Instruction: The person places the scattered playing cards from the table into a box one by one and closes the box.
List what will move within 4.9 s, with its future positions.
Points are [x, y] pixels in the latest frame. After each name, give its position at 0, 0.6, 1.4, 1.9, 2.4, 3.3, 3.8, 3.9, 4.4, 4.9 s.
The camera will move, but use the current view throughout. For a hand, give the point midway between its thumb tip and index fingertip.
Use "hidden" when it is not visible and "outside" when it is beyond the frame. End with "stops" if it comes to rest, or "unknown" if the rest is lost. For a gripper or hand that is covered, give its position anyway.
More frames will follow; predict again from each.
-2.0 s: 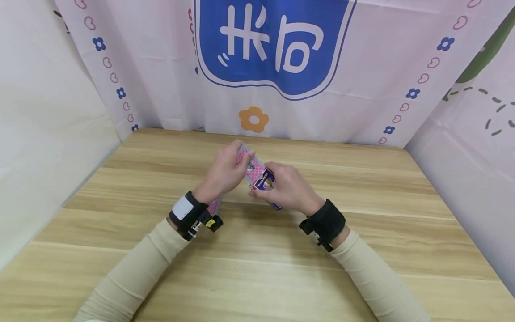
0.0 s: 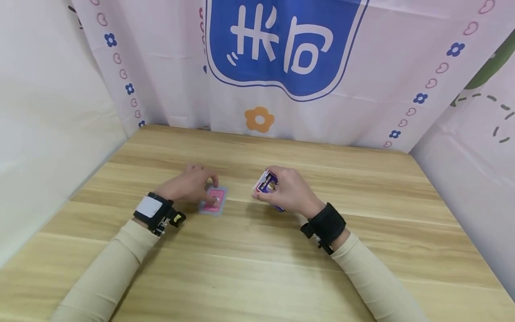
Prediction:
purple playing card box: [270, 189] [270, 189] [269, 189] [269, 190] [269, 190] [277, 182] [280, 179] [280, 180] stops
pink-backed playing card: [214, 199] [231, 190] [253, 169] [255, 172] [257, 178] [266, 176] [269, 173] [269, 174] [268, 179] hidden
left hand: [211, 196] [228, 180] [248, 165] [253, 176] [260, 186] [253, 182] [253, 177] [253, 179] [258, 185] [258, 182]
right hand: [252, 186] [251, 190] [250, 187] [250, 190] [253, 193] [256, 181] [258, 177] [259, 178] [257, 183] [255, 181]

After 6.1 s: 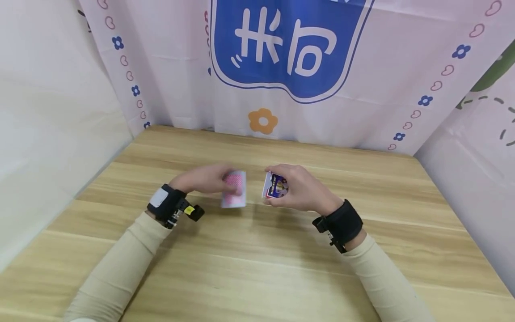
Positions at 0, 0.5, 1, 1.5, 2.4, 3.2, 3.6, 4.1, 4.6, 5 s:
purple playing card box: [279, 186] [278, 188] [276, 185] [277, 183] [287, 178] [275, 161] [294, 134] [284, 135] [281, 120] [281, 114]
pink-backed playing card: [234, 189] [248, 175] [257, 172] [263, 171] hidden hidden hidden hidden hidden hidden
left hand: [233, 185] [249, 171] [257, 165] [262, 168] [266, 172] [260, 157] [268, 125] [268, 122] [270, 106] [289, 119]
right hand: [257, 186] [258, 188] [257, 188] [260, 184] [270, 176] [276, 148] [306, 114] [294, 105] [296, 105] [297, 98]

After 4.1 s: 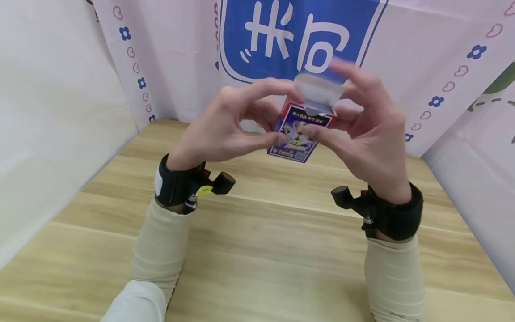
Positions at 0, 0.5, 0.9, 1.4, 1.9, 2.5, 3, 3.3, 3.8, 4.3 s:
purple playing card box: [299, 132] [296, 117] [295, 111] [301, 112] [302, 114] [301, 116] [301, 117] [295, 116] [298, 123] [297, 169]
left hand: [283, 119] [284, 103] [303, 116] [308, 121] [307, 124] [305, 127] [308, 126] [299, 114] [297, 119] [253, 130]
right hand: [311, 102] [312, 102] [313, 95] [325, 96] [324, 98] [324, 100] [322, 103] [297, 106] [284, 133] [290, 171]

